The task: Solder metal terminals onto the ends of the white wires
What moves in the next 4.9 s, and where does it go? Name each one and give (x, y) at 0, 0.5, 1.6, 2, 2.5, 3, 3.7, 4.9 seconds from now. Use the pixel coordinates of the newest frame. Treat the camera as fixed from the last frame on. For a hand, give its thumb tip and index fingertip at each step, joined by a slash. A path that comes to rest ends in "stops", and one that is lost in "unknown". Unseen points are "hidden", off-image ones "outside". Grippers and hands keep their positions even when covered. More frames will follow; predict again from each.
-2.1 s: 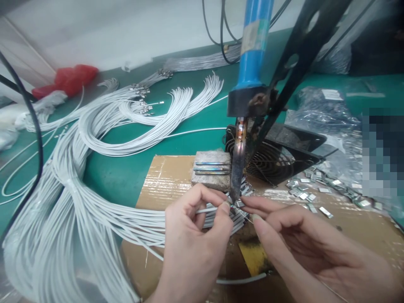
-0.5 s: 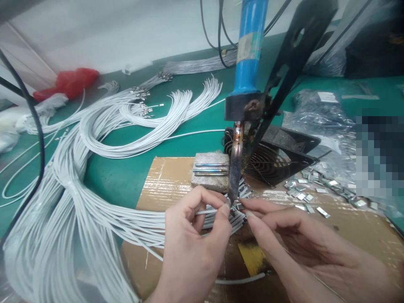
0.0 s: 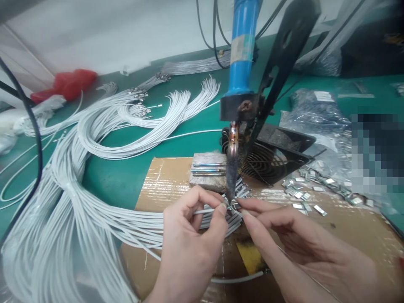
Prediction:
thin solder wire: (295, 264) (297, 266) outside outside outside outside hidden outside
white wire with metal terminal: (203, 211) (203, 211) outside outside (240, 282) stops
white wire: hidden hidden hidden hidden hidden hidden (214, 280) (207, 286)
small metal terminal: hidden hidden hidden hidden hidden (320, 210) hidden (247, 276)
left hand: (225, 204)/(226, 214) (226, 206)/(225, 214) (231, 277)/(238, 301) (227, 289)/outside (195, 259)/(204, 255) (187, 250)/(194, 252) (191, 290)/(203, 286) (249, 272)/(228, 287)
right hand: (245, 217)/(250, 236) (245, 217)/(250, 236) (253, 261)/(259, 292) (263, 270)/(263, 298) outside/(352, 262) (339, 227)/(327, 216) unknown

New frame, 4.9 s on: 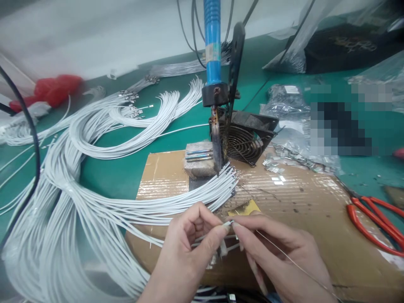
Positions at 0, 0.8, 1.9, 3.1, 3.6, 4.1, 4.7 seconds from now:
thin solder wire: (293, 261) (302, 256) (298, 244) (289, 246) (290, 240) (291, 235) (284, 235)
white wire: (203, 238) (205, 240) (201, 228) (205, 224) (206, 224) (206, 223) (208, 222)
small metal terminal: (234, 227) (236, 238) (246, 215) (234, 222) (239, 219) (243, 215) (234, 221)
left hand: (234, 222)/(220, 238) (235, 233)/(217, 246) (229, 215)/(222, 223) (232, 215)/(225, 221) (233, 213)/(224, 221) (233, 218)/(226, 225) (235, 218)/(228, 227)
right hand: (229, 225)/(227, 227) (225, 251)/(237, 253) (246, 215)/(241, 220) (239, 214)/(236, 216) unknown

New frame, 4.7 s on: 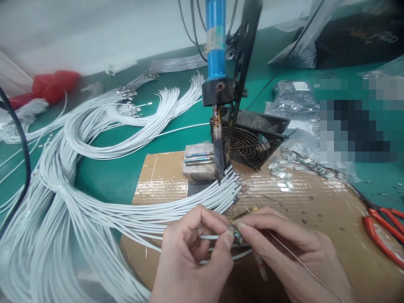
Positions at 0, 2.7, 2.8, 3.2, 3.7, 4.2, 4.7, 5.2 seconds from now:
thin solder wire: (295, 258) hidden hidden (264, 217) (264, 217) stops
white wire: (208, 237) (197, 194) stops
small metal terminal: (237, 236) hidden hidden (224, 183) stops
left hand: (239, 234)/(231, 246) (220, 189)/(215, 193) (219, 187)/(215, 191) (217, 186)/(213, 190) stops

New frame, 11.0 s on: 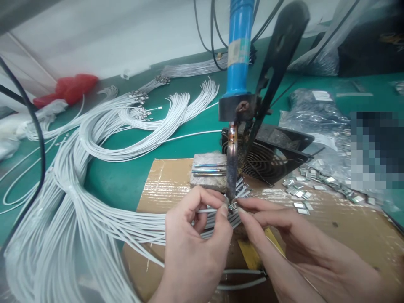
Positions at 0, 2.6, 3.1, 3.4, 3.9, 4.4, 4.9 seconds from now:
thin solder wire: (284, 258) outside outside outside outside outside outside
white wire with metal terminal: (235, 271) hidden (228, 282) hidden hidden hidden hidden
white wire with metal terminal: (235, 287) hidden (228, 296) hidden hidden hidden hidden
white wire: (206, 211) (220, 301) (231, 276) hidden hidden hidden hidden
small metal terminal: (234, 205) (255, 278) (268, 276) hidden hidden hidden hidden
white wire: hidden hidden hidden hidden (199, 239) (236, 293) (222, 286)
small metal terminal: hidden hidden hidden hidden hidden (297, 206) (294, 251)
left hand: (225, 208)/(225, 218) (234, 287)/outside (206, 277)/(211, 290) unknown
right hand: (245, 222)/(246, 228) (262, 265)/outside unknown

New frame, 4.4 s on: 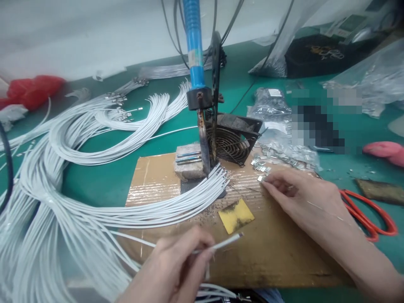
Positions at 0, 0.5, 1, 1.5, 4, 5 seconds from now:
thin solder wire: (323, 210) (325, 239) (279, 258) (278, 256) (276, 246) (276, 239)
white wire: (216, 247) (205, 244) (197, 240) (197, 242) (195, 225) (199, 228)
small metal terminal: (261, 178) (258, 209) (227, 230) (228, 233) (227, 226) (227, 224)
left hand: (207, 249)/(213, 259) (218, 224)/(224, 250) (225, 223)/(213, 244) (227, 225)/(215, 244) (221, 218)/(214, 225) (225, 224)/(220, 231)
right hand: (268, 186)/(267, 186) (257, 208)/(255, 208) (223, 226)/(216, 225) (224, 232)/(218, 234) (225, 220)/(224, 235) (225, 218)/(226, 228)

